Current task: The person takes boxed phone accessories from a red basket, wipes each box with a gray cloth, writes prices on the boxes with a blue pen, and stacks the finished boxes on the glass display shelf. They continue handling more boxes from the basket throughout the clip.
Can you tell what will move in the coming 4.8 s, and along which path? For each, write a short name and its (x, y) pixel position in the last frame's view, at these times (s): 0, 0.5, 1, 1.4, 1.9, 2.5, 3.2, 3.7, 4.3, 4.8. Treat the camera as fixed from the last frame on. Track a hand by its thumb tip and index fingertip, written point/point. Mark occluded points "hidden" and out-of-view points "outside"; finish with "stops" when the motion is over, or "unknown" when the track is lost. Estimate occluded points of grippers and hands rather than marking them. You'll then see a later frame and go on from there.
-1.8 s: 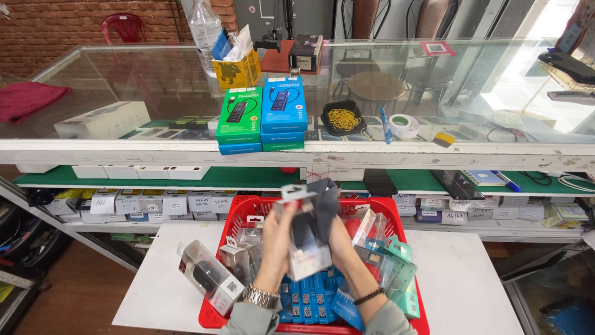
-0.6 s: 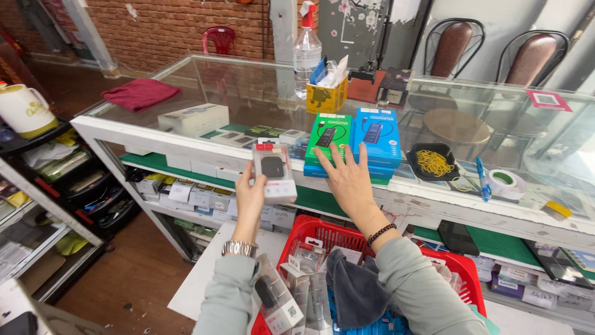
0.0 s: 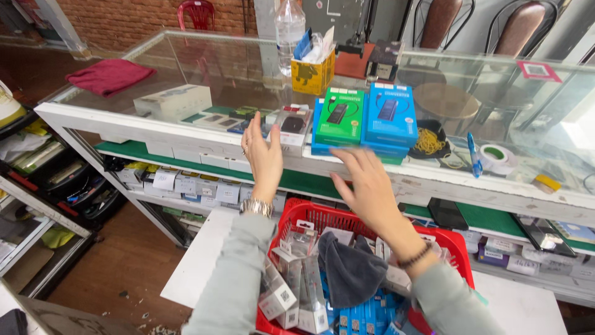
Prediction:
gray cloth: (349, 270) (398, 222) (438, 226) (358, 230) (404, 216) (384, 210) (349, 250) (349, 250) (347, 243) (369, 227)
clear box with black earbud case: hidden (334, 245) (336, 233) (356, 204) (359, 231) (349, 221) (290, 162) (293, 117) (286, 119) (286, 119)
clear box with gray earbud case: (311, 296) (311, 296) (311, 296) (311, 296) (311, 296) (311, 296) (311, 296) (311, 296) (311, 296) (301, 269)
clear box with black earbud case: (273, 288) (273, 288) (273, 288) (273, 288) (273, 288) (273, 288) (273, 288) (273, 288) (273, 288) (276, 275)
left hand: (280, 116)/(258, 100) (337, 224)/(336, 217) (352, 246)/(334, 225) (334, 221)/(349, 214) (367, 253)/(359, 218) (345, 213)/(339, 209) (283, 170)/(265, 149) (273, 91)/(259, 89) (319, 201)/(322, 199) (322, 273)/(334, 238)
right hand: (333, 182)/(336, 149) (404, 221)/(418, 209) (451, 222)/(455, 212) (350, 247)/(369, 220) (398, 216)/(405, 203) (379, 221)/(368, 210) (315, 182)/(318, 155) (312, 156)/(304, 146) (345, 243)/(358, 225) (376, 219)/(388, 204)

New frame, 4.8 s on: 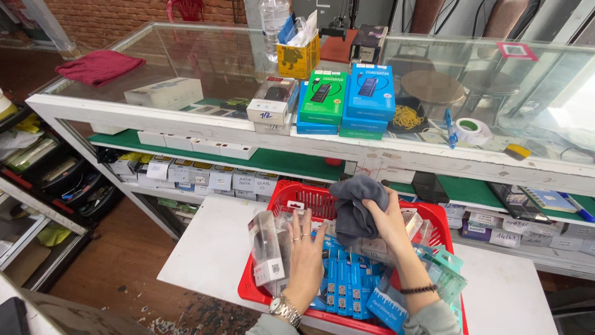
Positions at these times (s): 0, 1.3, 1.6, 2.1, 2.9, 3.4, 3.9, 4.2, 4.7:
gray cloth: (356, 205) (357, 211) (366, 186) (374, 206) (362, 204) hidden hidden hidden (332, 215)
clear box with gray earbud case: (290, 244) (331, 222) (343, 228) (329, 220) (336, 206) (342, 200) (339, 207) (329, 219) (293, 151)
clear box with black earbud case: (265, 248) (277, 253) stops
left hand: (313, 253)/(324, 218) (324, 197)/(320, 180) (341, 207)/(344, 200) (326, 212)/(323, 192) (341, 226)/(340, 186) (340, 221)/(347, 181) (349, 237)/(333, 179) (308, 197)/(324, 191) (289, 167)/(266, 147)
right hand: (364, 199)/(376, 185) (361, 212)/(354, 204) (358, 198)/(371, 192) (367, 203)/(372, 199) (362, 200)/(366, 195) (345, 212)/(358, 168) (348, 236)/(355, 172) (342, 219)/(347, 181) (316, 178)/(317, 146)

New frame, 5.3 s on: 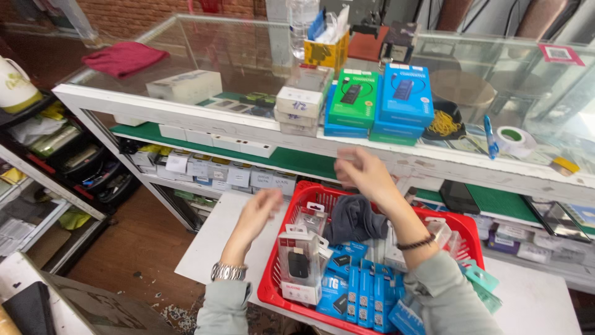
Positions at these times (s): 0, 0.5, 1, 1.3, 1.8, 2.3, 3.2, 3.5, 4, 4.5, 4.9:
gray cloth: (356, 220) (340, 220) (367, 224) (344, 219) (345, 216) (346, 200) (355, 199) (355, 241) (355, 241) (352, 244) (348, 222)
clear box with black earbud case: (298, 266) (310, 241) (337, 230) (314, 225) (342, 231) (346, 236) (345, 220) (322, 208) (246, 134) (266, 106) (266, 106)
clear box with black earbud case: hidden (308, 278) (308, 278) (308, 278) (308, 278) (308, 278) (308, 278) (308, 278) (308, 278) (308, 278) (309, 255)
left hand: (281, 192)/(283, 189) (302, 210)/(304, 207) (306, 187)/(317, 188) (284, 186)/(299, 188) (319, 191)/(333, 193) (315, 194)/(329, 192) (327, 204)/(341, 195) (302, 196)/(302, 182) (245, 149)/(232, 141) (266, 143)/(255, 133) (314, 235)/(313, 212)
right hand: (336, 158)/(335, 149) (337, 223)/(349, 187) (332, 221)/(329, 194) (339, 209)/(346, 202) (332, 216)/(338, 189) (334, 198)/(341, 175) (351, 192)/(360, 176) (332, 211)/(336, 192) (300, 174)/(303, 147) (333, 215)/(349, 193) (352, 222)/(356, 205)

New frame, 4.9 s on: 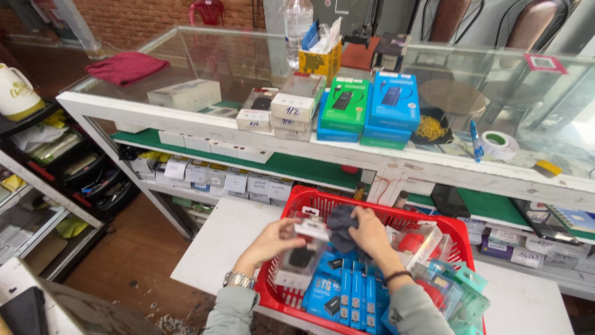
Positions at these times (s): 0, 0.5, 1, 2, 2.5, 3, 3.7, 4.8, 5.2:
gray cloth: (343, 226) (322, 206) (345, 205) (345, 207) (346, 221) (342, 245) (342, 245) (326, 217) (360, 197)
clear box with black earbud case: (301, 255) (323, 246) (329, 235) (331, 225) (308, 210) (270, 168) (259, 102) stops
clear box with gray earbud case: (301, 233) (301, 233) (301, 233) (301, 233) (301, 233) (301, 233) (301, 233) (311, 213) (339, 222)
left hand: (309, 239)/(308, 216) (299, 196)/(322, 186) (341, 229)/(338, 204) (337, 233)/(339, 201) (300, 188)/(297, 181) (265, 183)/(242, 170) (244, 122)/(217, 109) (293, 205)/(299, 196) (323, 226)/(320, 205)
right hand: (347, 227)/(351, 211) (315, 227)/(321, 199) (344, 211)/(356, 190) (344, 215)/(351, 194) (340, 221)/(346, 197) (291, 195)/(289, 179) (336, 204)/(339, 192) (325, 218)/(326, 193) (359, 181)/(360, 173)

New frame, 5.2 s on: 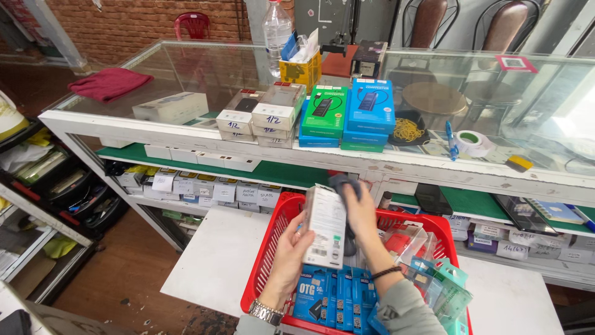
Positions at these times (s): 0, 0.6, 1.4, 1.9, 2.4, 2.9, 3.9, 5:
gray cloth: (347, 200) (337, 194) (304, 230) (305, 226) (324, 209) (333, 195) (330, 247) (345, 251)
clear box with gray earbud case: (324, 226) (318, 218) (292, 219) (301, 212) (304, 228) (310, 223) (290, 215) (240, 97)
left hand: (312, 230)/(308, 209) (322, 226)/(318, 207) (283, 210)/(305, 201) (284, 209)/(304, 200) (313, 222)/(302, 208) (314, 224)/(307, 208) (281, 204)/(284, 199) (224, 98)/(197, 90)
right hand: (346, 184)/(346, 176) (337, 206)/(342, 188) (314, 253)/(314, 231) (312, 235)/(311, 211) (316, 197)/(323, 176) (328, 191)/(325, 181) (327, 223)/(341, 202) (309, 141)/(311, 140)

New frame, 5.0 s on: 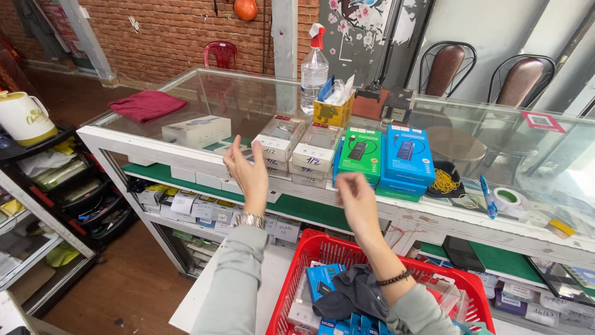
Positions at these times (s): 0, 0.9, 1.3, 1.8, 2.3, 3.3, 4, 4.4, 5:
gray cloth: (355, 293) (355, 293) (355, 293) (355, 293) (355, 293) (355, 293) (350, 285) (401, 255) (344, 248)
black dish of rubber bands: (444, 181) (444, 181) (444, 181) (440, 178) (457, 169) (515, 180) (509, 179) stops
blue pen: (488, 197) (488, 197) (481, 187) hidden hidden hidden (523, 204) stops
white tape roll with green core: (509, 200) (509, 200) (509, 200) (509, 200) (509, 200) (548, 216) stops
small blue OTG adapter pack: (324, 279) (324, 279) (324, 279) (324, 279) (324, 279) hidden (322, 277) (339, 282) hidden
left hand: (261, 132)/(234, 121) (304, 177)/(275, 152) (398, 225)/(403, 217) (406, 230)/(411, 218) (404, 232)/(409, 218) (378, 215)/(383, 209) (340, 288)/(331, 307) (337, 276)/(314, 243) (319, 246)/(342, 241)
right hand: (336, 179)/(336, 177) (331, 172)/(337, 148) (449, 198)/(460, 197) (413, 179)/(433, 152) (430, 176)/(458, 152) (466, 170)/(464, 155) (346, 265)/(358, 259) (420, 241)/(419, 250) (333, 266)/(346, 262)

